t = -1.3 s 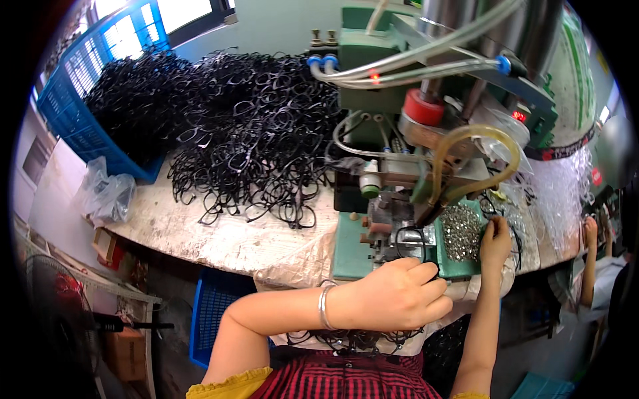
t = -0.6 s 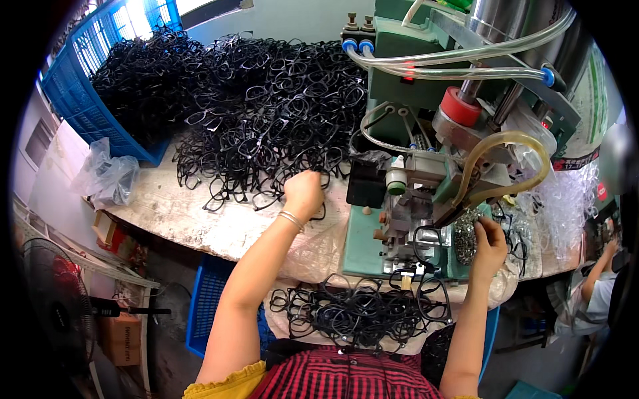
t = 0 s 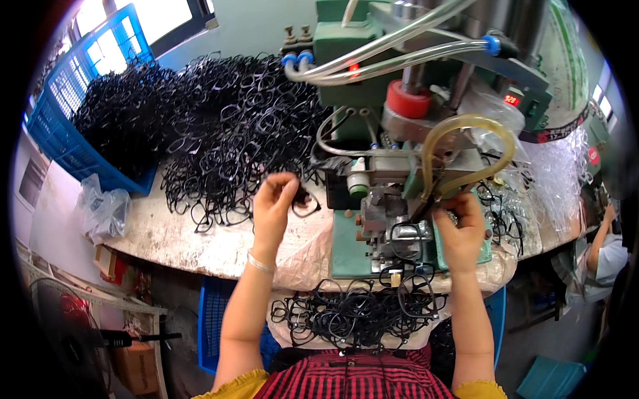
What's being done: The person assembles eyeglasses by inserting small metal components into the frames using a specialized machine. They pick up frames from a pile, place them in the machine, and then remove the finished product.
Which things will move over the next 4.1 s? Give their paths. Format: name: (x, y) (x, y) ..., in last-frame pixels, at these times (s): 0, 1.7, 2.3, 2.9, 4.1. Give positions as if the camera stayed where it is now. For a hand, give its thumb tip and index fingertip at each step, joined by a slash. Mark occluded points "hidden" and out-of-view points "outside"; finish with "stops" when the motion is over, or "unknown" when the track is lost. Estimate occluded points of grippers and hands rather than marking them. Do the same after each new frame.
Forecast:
black eyeglass frame: (298, 199) (411, 271) (411, 271) (411, 271) hidden
black eyeglass frame: hidden hidden (266, 221) (308, 207) (413, 268)
left hand: (292, 185)/(293, 181) (277, 219)/(284, 201) (270, 213)/(284, 207) (292, 212)/(302, 202) (240, 240)/(240, 235)
right hand: (438, 217)/(448, 201) (483, 227)/(482, 222) (473, 243)/(475, 238) (421, 218)/(438, 191) (481, 237)/(483, 234)

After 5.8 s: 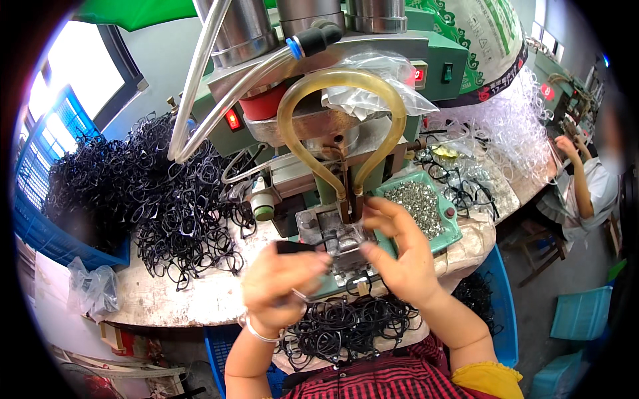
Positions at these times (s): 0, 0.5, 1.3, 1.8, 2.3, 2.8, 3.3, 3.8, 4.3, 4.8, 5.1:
black eyeglass frame: (308, 269) (369, 273) (365, 275) (365, 275) hidden hidden hidden hidden hidden hidden hidden
black eyeglass frame: hidden hidden hidden (249, 237) (249, 253) (359, 273) (368, 275) (368, 275) (368, 275) hidden hidden
black eyeglass frame: hidden hidden hidden hidden hidden hidden hidden (227, 259) (228, 242) (219, 258) (349, 320)
left hand: (316, 272)/(320, 265) (362, 292)/(368, 280) (202, 204)/(200, 202) (230, 221)/(249, 217) (229, 239)/(248, 233) (367, 291)/(376, 276) (236, 306)/(233, 303) (235, 257)/(234, 253) (229, 243)/(232, 234) (226, 239)/(245, 226) (350, 271)/(360, 290)
right hand: (367, 237)/(373, 201) (415, 211)/(419, 206) (431, 213)/(430, 206) (383, 220)/(385, 211) (355, 235)/(366, 204) (419, 215)/(421, 206) (425, 214)/(427, 209) (449, 215)/(449, 209) (389, 215)/(389, 208) (352, 229)/(368, 190) (408, 222)/(411, 207)

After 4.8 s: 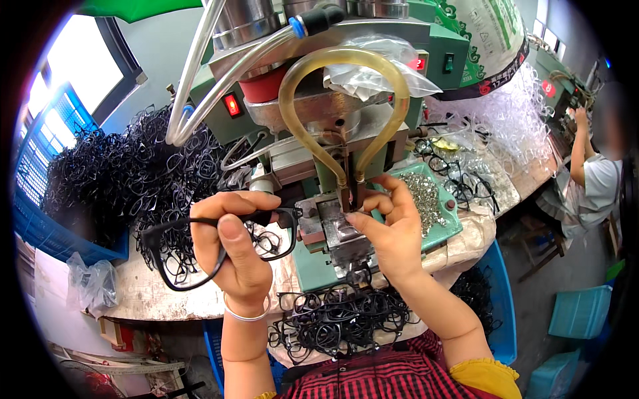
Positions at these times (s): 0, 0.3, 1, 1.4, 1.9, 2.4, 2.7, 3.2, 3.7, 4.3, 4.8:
black eyeglass frame: (220, 242) (351, 310) (363, 269) (361, 268) (361, 268) (361, 268) hidden hidden hidden hidden hidden
black eyeglass frame: hidden hidden (215, 264) (220, 240) (215, 235) (240, 250) (242, 212) (270, 250) (254, 218) (261, 243) (252, 209)
left hand: (227, 224)/(246, 212) (351, 260)/(361, 280) (350, 273)/(361, 284) (245, 243)/(240, 244) (223, 231)/(227, 228) (236, 247)/(243, 248) (249, 228)/(253, 217) (283, 255)/(282, 247) (262, 229)/(263, 226) (235, 261)/(243, 248) (260, 218)/(257, 215)
right hand: (353, 219)/(369, 180) (409, 214)/(412, 199) (419, 193)/(418, 189) (413, 186)/(413, 180) (457, 231)/(457, 227) (375, 209)/(378, 203) (355, 219)/(372, 198) (356, 216)/(367, 192) (422, 204)/(425, 201) (365, 214)/(368, 200) (353, 218)/(373, 182)

